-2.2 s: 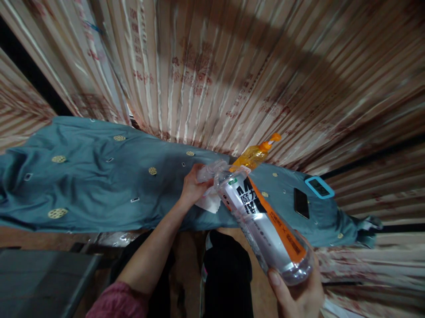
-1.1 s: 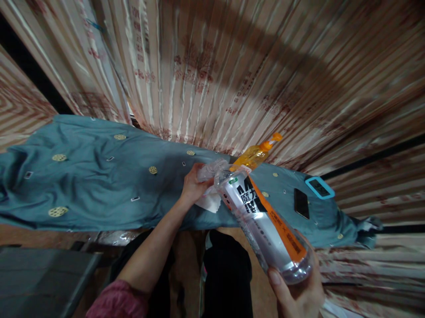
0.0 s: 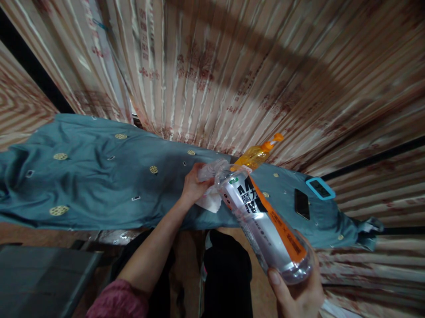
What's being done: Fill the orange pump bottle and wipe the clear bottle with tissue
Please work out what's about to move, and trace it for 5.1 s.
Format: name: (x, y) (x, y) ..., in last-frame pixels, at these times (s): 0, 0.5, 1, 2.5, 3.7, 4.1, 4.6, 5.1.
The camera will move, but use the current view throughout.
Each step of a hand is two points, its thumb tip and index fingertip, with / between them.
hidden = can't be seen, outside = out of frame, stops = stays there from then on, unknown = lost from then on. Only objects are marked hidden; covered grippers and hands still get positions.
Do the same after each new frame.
right hand: (268, 259)/(295, 236) (267, 258)/(296, 234) (265, 260)/(295, 235) (266, 256)/(295, 233) (269, 254)/(296, 228) stops

